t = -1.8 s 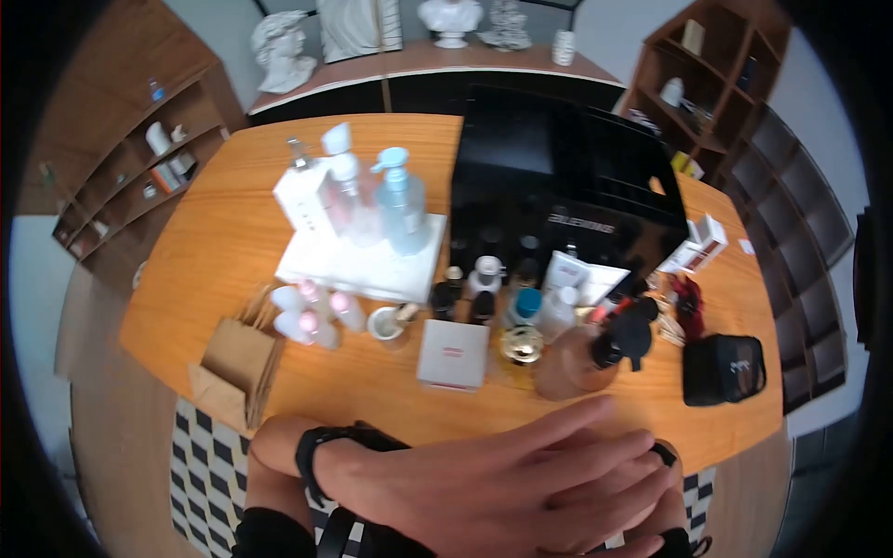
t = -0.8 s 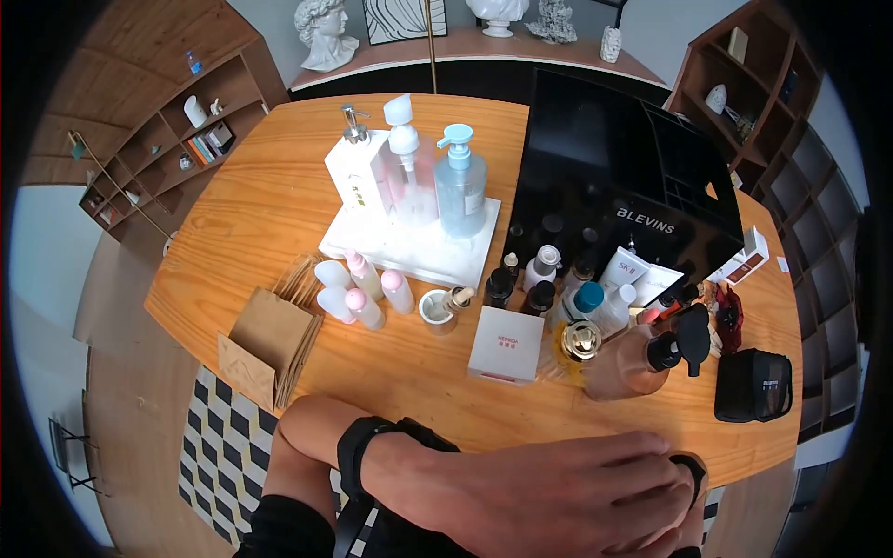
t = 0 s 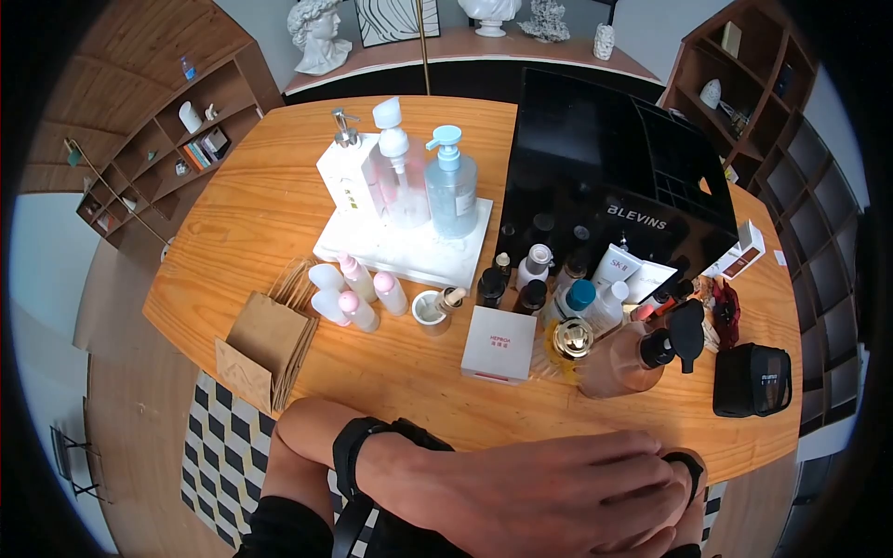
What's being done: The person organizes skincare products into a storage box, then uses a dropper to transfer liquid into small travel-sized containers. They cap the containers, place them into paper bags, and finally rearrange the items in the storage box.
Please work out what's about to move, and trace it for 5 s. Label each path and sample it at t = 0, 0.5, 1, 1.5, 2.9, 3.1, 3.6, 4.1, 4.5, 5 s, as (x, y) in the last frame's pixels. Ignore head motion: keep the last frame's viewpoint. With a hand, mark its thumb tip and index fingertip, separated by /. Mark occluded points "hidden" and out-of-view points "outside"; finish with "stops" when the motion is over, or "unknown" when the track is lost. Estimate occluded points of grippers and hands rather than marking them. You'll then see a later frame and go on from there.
white and red cosmetic box: (498, 345) (498, 345) (498, 345) (498, 345) (498, 345) (498, 345) (498, 345) (498, 345) (480, 345) (475, 377)
left hand: (637, 557)/(653, 523) (602, 519)/(671, 477) (665, 545)/(727, 508) (514, 304)/(502, 232) (600, 488)/(684, 430) (574, 535)/(666, 448) outside outside outside outside
right hand: (421, 474)/(432, 475) (380, 483)/(394, 487) (444, 454)/(452, 467) (533, 519)/(545, 477) outside/(523, 537) outside/(506, 542) (557, 483)/(527, 432) (484, 432)/(484, 387) (485, 379)/(494, 340) (479, 409)/(492, 376)

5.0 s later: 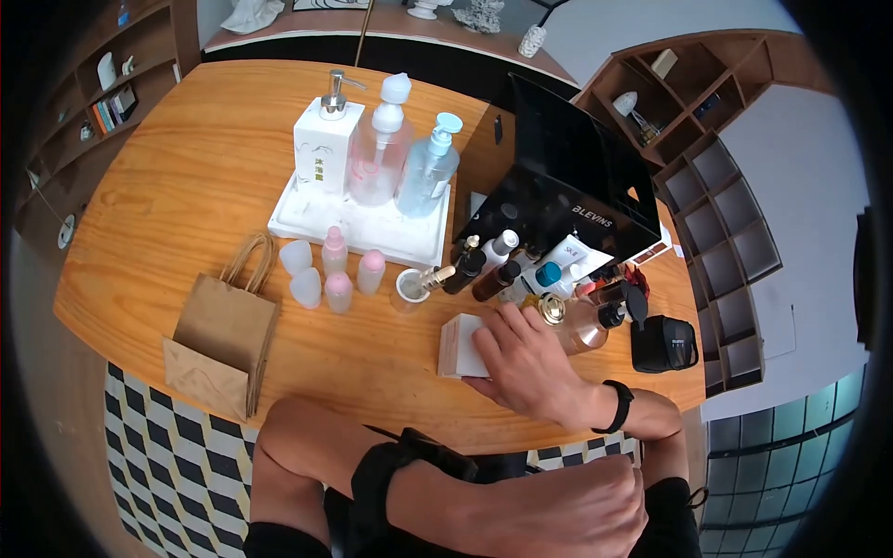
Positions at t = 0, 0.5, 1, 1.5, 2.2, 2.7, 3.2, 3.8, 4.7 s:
white and red cosmetic box: (466, 347) (546, 317) (545, 123) (533, 114) stops
brown pump bottle with black pump: (585, 325) (585, 325) (585, 325) (585, 325) (585, 325) (585, 325) (603, 335) (652, 157) (632, 156)
left hand: (612, 511)/(607, 491) (606, 535)/(599, 519) (610, 511)/(608, 497) (621, 497)/(624, 476) (618, 482)/(629, 456) (619, 486)/(634, 459) (612, 482)/(632, 455) (617, 485)/(636, 459) (610, 482)/(627, 454)
right hand: (473, 376)/(488, 345) (553, 359)/(587, 303) (547, 135)/(558, 99) (540, 123)/(554, 105) (584, 125)/(576, 104) (634, 331)/(634, 305) (622, 325)/(627, 313) (669, 132)/(673, 143) (666, 217)/(658, 222)

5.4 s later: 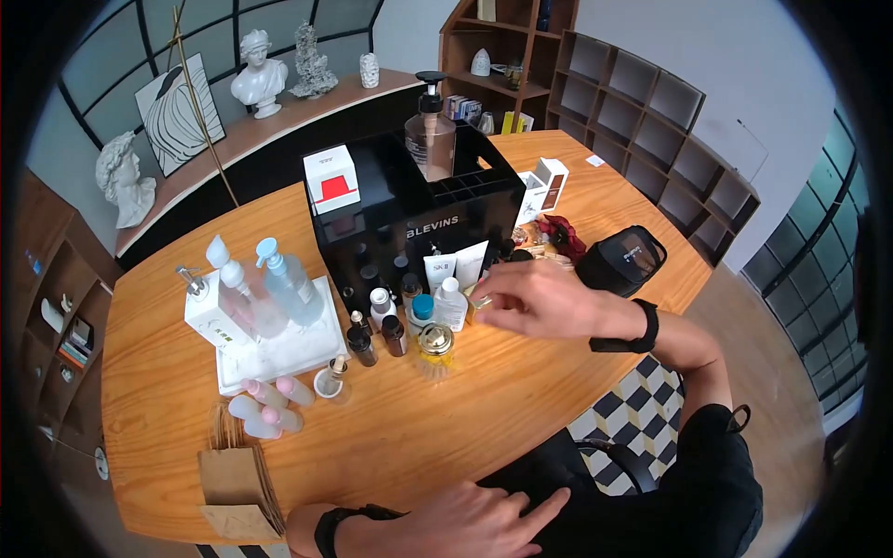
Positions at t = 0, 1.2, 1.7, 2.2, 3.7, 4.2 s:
ribbed glass bottle with gold cap and yellow ribbon: (435, 350) (364, 154) (365, 160) (343, 160) stops
clear bottle with teal cap: (421, 312) (421, 312) (421, 312) (421, 312) (420, 322) (409, 174)
left hand: (523, 542)/(559, 484) (512, 494)/(527, 440) (510, 490)/(526, 424) (514, 486)/(528, 425) (512, 476)/(526, 412) (507, 473)/(522, 416)
right hand: (482, 317)/(483, 301) (350, 118)/(377, 101) (351, 135)/(363, 118) (422, 246)/(437, 237) (423, 323)/(426, 299) (414, 148)/(414, 121)

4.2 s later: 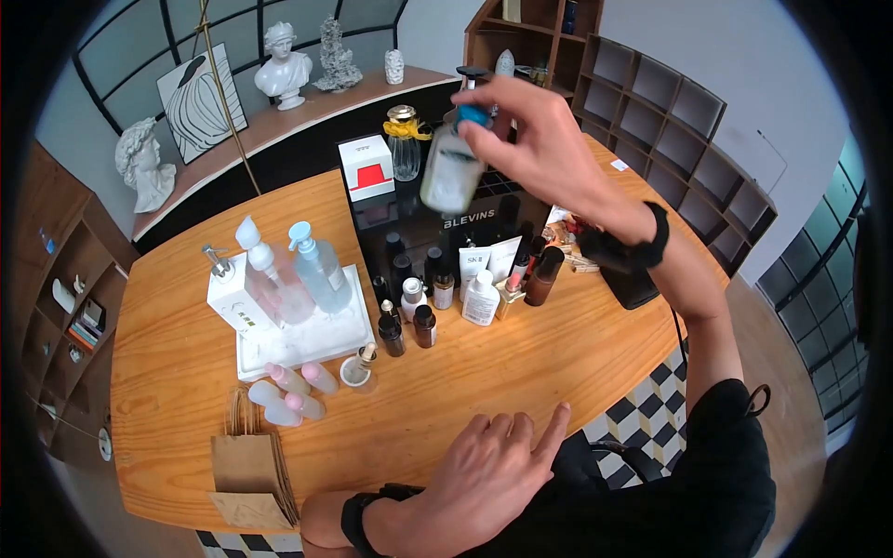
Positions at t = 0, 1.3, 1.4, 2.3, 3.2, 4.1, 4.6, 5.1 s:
clear bottle with teal cap: (455, 163) (434, 152) stops
small white lotion bottle: (480, 299) (480, 299) (479, 302) (418, 162) stops
dark green bottle with black cap: (391, 333) (391, 333) (391, 333) (391, 333) (391, 333) (413, 264) (364, 185) (358, 180)
small amber bottle with black cap: (424, 326) (424, 326) (424, 326) (424, 326) (424, 326) (442, 267) (384, 185) (378, 178)
left hand: (536, 465)/(555, 407) (523, 455)/(552, 398) (524, 455)/(553, 398) (539, 461)/(551, 397) (520, 454)/(552, 399) stops
right hand: (464, 137)/(463, 111) (477, 289)/(487, 277) (477, 285)/(489, 273) (417, 139)/(417, 125) (464, 333)/(447, 302) (429, 243)/(418, 214) (375, 171)/(362, 152) (370, 156)/(360, 134)

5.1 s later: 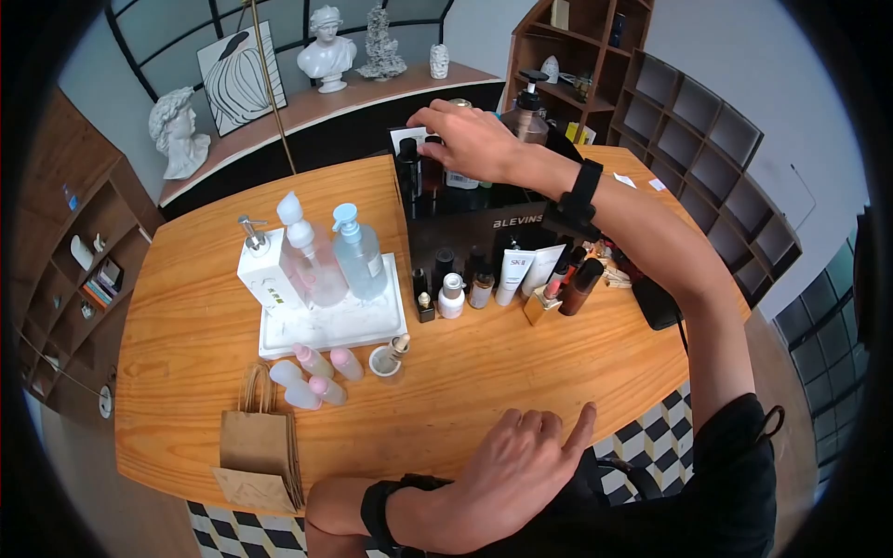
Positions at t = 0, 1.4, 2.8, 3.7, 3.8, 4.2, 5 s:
tall brown bottle with dark cap: (580, 287) (633, 248) (565, 137) stops
pink lipstick in gold case: (541, 303) (541, 303) (541, 303) (544, 303) (543, 304) (549, 310) (566, 149)
left hand: (543, 456)/(584, 403) (566, 467)/(592, 401) stops
right hand: (425, 146)/(417, 123) (627, 227)/(631, 201) (599, 177)/(594, 174) (548, 300)/(560, 290) (546, 302)/(558, 295) (558, 310)/(563, 301) (575, 136)/(585, 144)

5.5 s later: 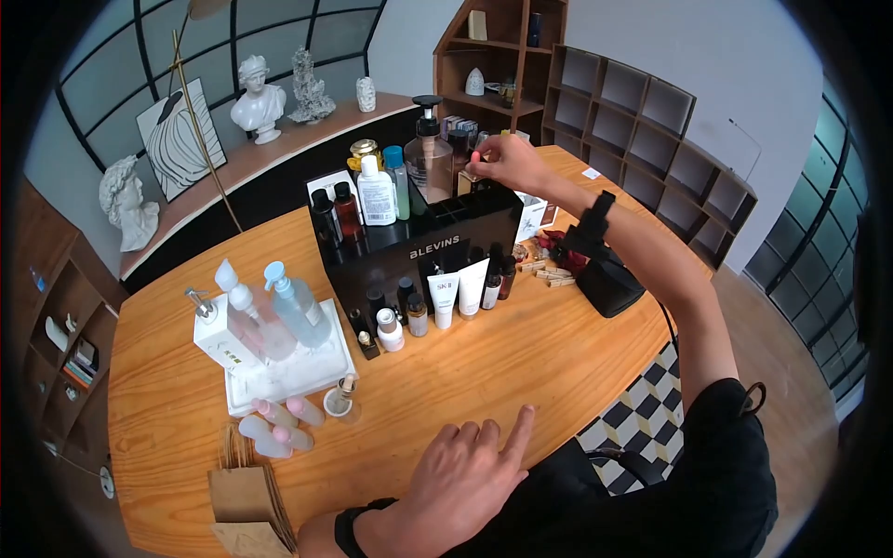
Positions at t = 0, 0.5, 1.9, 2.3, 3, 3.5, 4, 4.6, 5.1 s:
white SK-II tube: (444, 299) (444, 299) (377, 195) (381, 196) (373, 195) stops
plain white tube: (472, 286) (472, 286) (407, 197) (408, 196) (405, 194) (406, 192) stops
left hand: (517, 469)/(523, 408) (517, 469)/(522, 408) (504, 466)/(518, 411) (499, 462)/(520, 407) (496, 462)/(519, 405) (495, 464)/(521, 409) (492, 467)/(520, 408) (503, 467)/(523, 411) (511, 469)/(525, 409)
right hand: (470, 163)/(483, 160) (474, 274)/(469, 258) (378, 171)/(381, 161) (383, 174)/(383, 159) (370, 173)/(374, 165) (385, 179)/(386, 157) (404, 171)/(400, 151) (502, 278)/(500, 257) (496, 285)/(495, 265)

